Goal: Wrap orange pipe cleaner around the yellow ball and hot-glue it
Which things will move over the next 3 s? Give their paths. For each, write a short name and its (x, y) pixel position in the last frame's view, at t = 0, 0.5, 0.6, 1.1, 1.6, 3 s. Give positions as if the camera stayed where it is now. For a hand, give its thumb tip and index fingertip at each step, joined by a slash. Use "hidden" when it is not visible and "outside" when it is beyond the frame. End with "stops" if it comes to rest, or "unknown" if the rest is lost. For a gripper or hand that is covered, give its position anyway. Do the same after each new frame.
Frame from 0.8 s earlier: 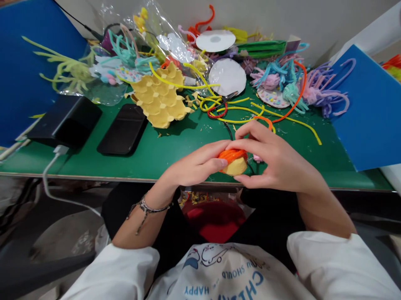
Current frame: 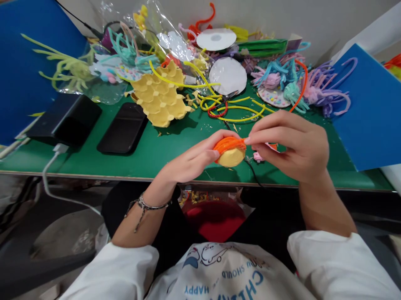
left hand: (226, 153)/(240, 142) (225, 153)/(240, 139) (224, 153)/(239, 139) (226, 154)/(241, 139) (223, 155)/(245, 147) (220, 156)/(249, 131)
right hand: (250, 143)/(242, 148) (247, 143)/(240, 149) (247, 144)/(239, 150) (247, 146)/(240, 150) (244, 150)/(232, 155) (247, 147)/(237, 156)

